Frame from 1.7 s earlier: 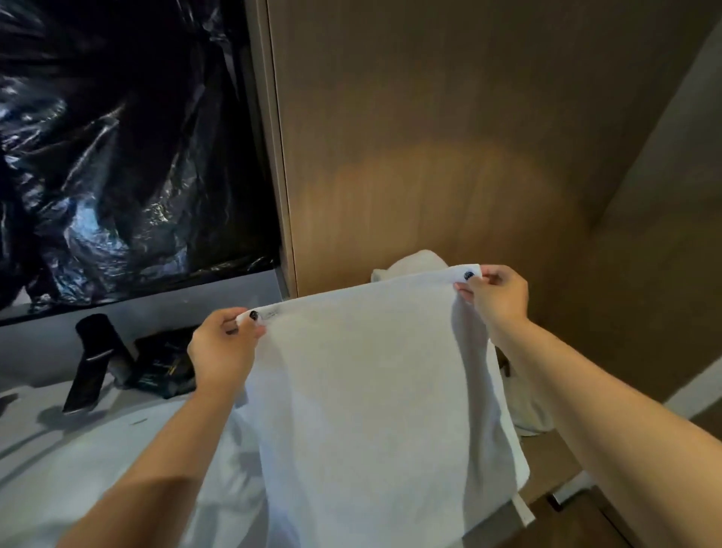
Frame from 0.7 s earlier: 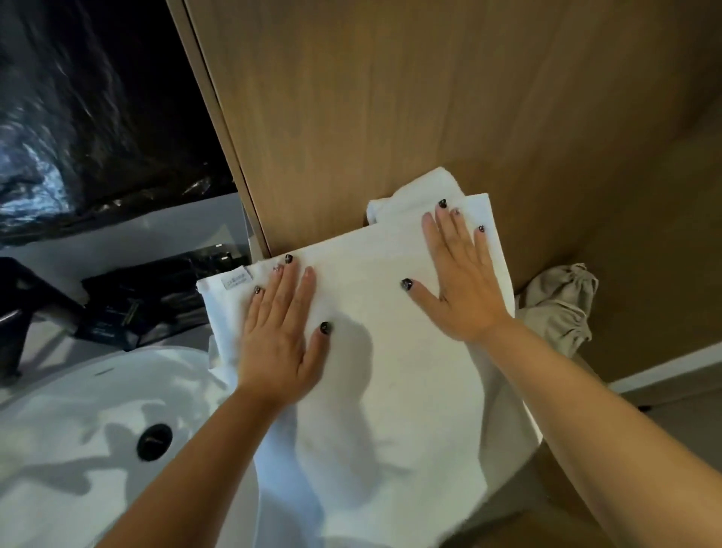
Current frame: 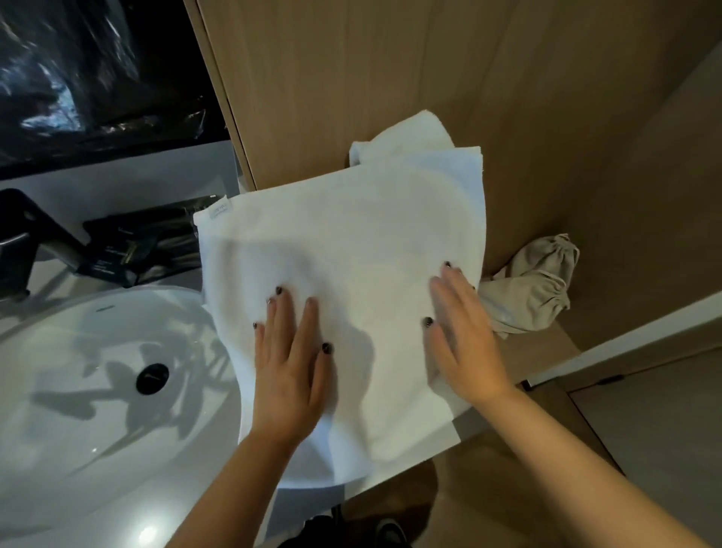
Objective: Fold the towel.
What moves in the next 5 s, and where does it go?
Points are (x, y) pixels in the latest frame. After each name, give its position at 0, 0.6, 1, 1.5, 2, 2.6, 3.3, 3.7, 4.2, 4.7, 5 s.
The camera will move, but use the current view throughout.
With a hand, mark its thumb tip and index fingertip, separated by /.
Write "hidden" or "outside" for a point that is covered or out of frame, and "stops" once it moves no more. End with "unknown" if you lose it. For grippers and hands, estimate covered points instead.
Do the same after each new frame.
white hand towel: (352, 311) (357, 313) (361, 315) (363, 319) (364, 322) (394, 352) (380, 311) (350, 268) (345, 264) (344, 265) (369, 387)
left hand: (319, 347)/(307, 300) (378, 428)/(376, 377) (360, 489)/(337, 434) (332, 515)/(270, 462) (264, 470)/(248, 481) (213, 514)/(182, 500) (149, 353)/(157, 344) (156, 221)/(164, 259) (190, 221)/(210, 218) (119, 218)/(153, 229) (88, 361)/(127, 368)
right hand: (432, 318)/(433, 281) (505, 383)/(511, 387) (384, 483)/(361, 436) (473, 456)/(455, 394) (488, 377)/(489, 365) (555, 379)/(557, 363) (546, 233)/(547, 224) (493, 171)/(493, 185) (469, 183)/(484, 186) (506, 161)/(525, 174) (513, 237)/(541, 241)

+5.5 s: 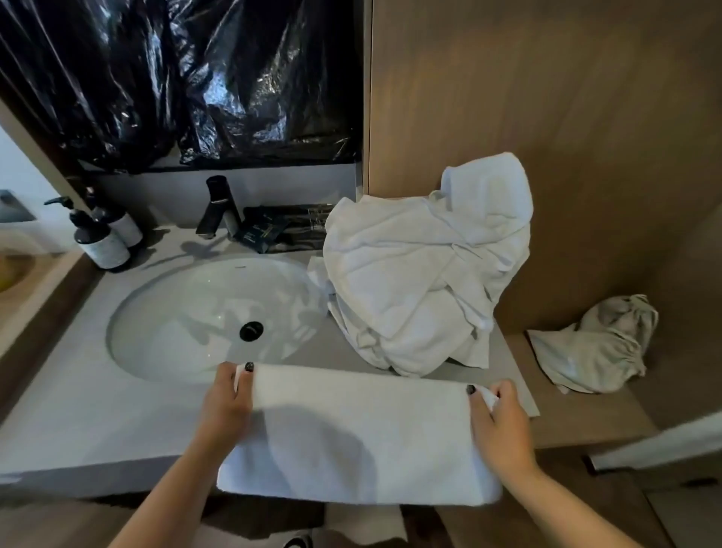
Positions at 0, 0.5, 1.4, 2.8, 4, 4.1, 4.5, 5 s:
white hand towel: (361, 435) (305, 406) (310, 408) (312, 421) (300, 402) (303, 397) (302, 399) (310, 392)
left hand: (245, 365)/(245, 381) (225, 338)/(224, 330) (287, 392)/(295, 353) (260, 475)/(297, 415) (201, 352)/(209, 360) (207, 346)/(217, 350) (223, 338)/(209, 349) (234, 343)/(223, 361)
right hand: (472, 390)/(484, 404) (422, 361)/(433, 356) (455, 445)/(494, 424) (441, 497)/(465, 486) (436, 474)/(437, 462) (440, 452)/(440, 447) (429, 423)/(434, 429) (427, 399)/(439, 406)

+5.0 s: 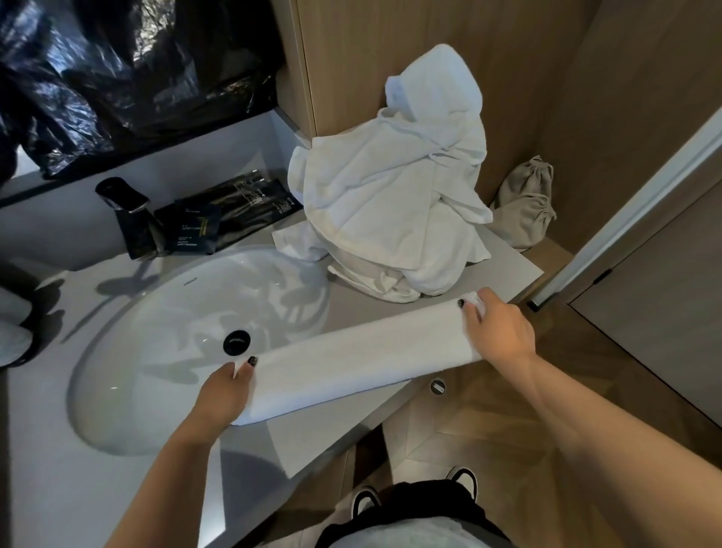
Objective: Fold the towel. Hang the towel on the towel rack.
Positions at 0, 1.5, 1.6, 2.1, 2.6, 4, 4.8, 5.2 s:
white hand towel: (361, 356) (365, 351) (364, 352) (364, 351) (376, 342) outside outside outside
left hand: (249, 357)/(244, 382) (326, 360)/(304, 343) (321, 366)/(305, 356) (315, 354)/(309, 350) (382, 342)/(381, 304) outside outside unknown
right hand: (471, 302)/(479, 303) (407, 349)/(393, 306) (417, 352)/(398, 306) (419, 354)/(399, 302) (413, 350)/(426, 305) outside outside unknown

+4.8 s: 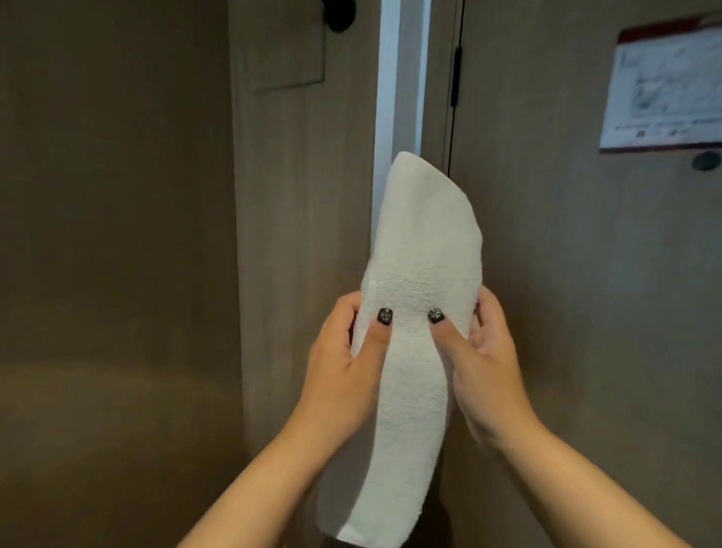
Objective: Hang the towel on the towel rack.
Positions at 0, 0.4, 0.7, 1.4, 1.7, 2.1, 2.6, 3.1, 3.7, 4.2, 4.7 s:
white hand towel: (412, 345) (386, 158) (365, 65) (301, 7) (294, 8) (294, 16) (299, 9) (311, 3) (306, 1) (340, 8) (325, 9)
left hand: (392, 309)/(394, 295) (385, 147)/(376, 116) (374, 119)/(350, 79) (320, 77)/(301, 47) (306, 75)/(290, 46) outside (270, 38)/(281, 37) (337, 5)/(313, 30) (313, 13)/(281, 25) (337, 37)/outside (351, 79)/outside
right hand: (426, 310)/(448, 274) (408, 110)/(420, 81) outside outside outside outside outside (323, 16)/(300, 30) (324, 38)/(311, 54) (369, 69)/(366, 30) (394, 98)/(396, 36)

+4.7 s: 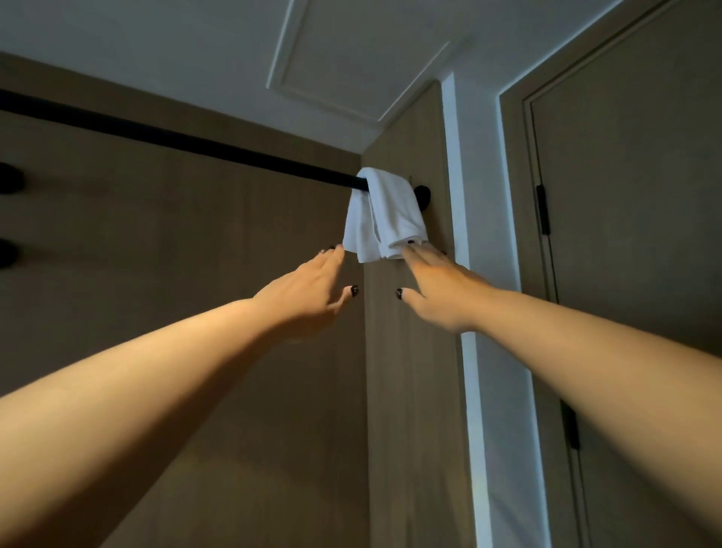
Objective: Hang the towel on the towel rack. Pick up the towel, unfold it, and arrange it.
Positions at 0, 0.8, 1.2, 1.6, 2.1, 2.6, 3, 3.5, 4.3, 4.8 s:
left hand: (353, 286)/(341, 241) outside/(69, 509) outside outside outside outside outside outside outside outside
right hand: (399, 285)/(404, 239) outside/(199, 476) outside outside outside outside outside outside outside outside

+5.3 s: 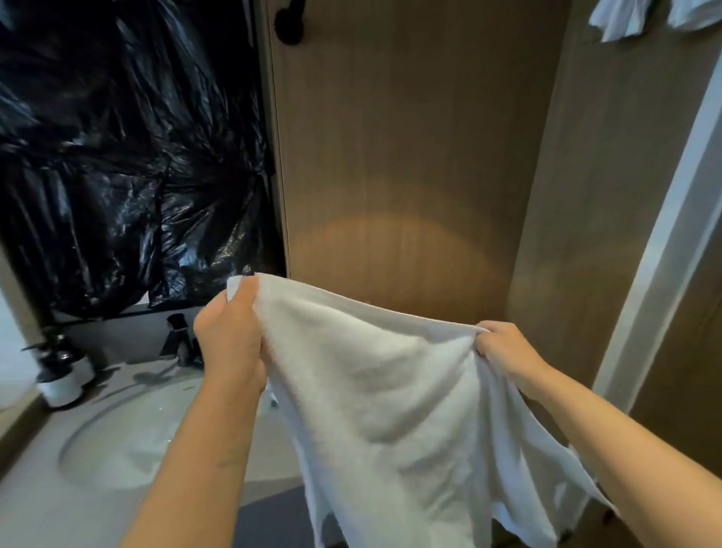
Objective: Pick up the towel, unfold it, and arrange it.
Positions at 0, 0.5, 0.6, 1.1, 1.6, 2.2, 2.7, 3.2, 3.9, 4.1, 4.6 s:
white towel: (400, 424) (381, 468) (376, 465) (380, 456) (326, 441) (345, 466) (346, 462) (344, 498) outside outside (320, 543)
left hand: (252, 279)/(244, 303) (384, 364)/(372, 338) (391, 368)/(387, 347) (356, 344)/(355, 361) (234, 336)/(248, 333) (307, 353)/(307, 368) (285, 353)/(284, 342) (303, 404)/(297, 395) (335, 448)/(333, 435) (324, 438)/(329, 432) (315, 430)/(330, 424)
right hand: (479, 349)/(477, 353) (398, 350)/(401, 360) (398, 352)/(399, 360) (403, 357)/(388, 363) (396, 341)/(377, 341) (409, 369)/(380, 372) (441, 391)/(414, 361) (357, 421)/(333, 397) (330, 457)/(339, 445) (318, 457)/(319, 455) (337, 430)/(341, 426)

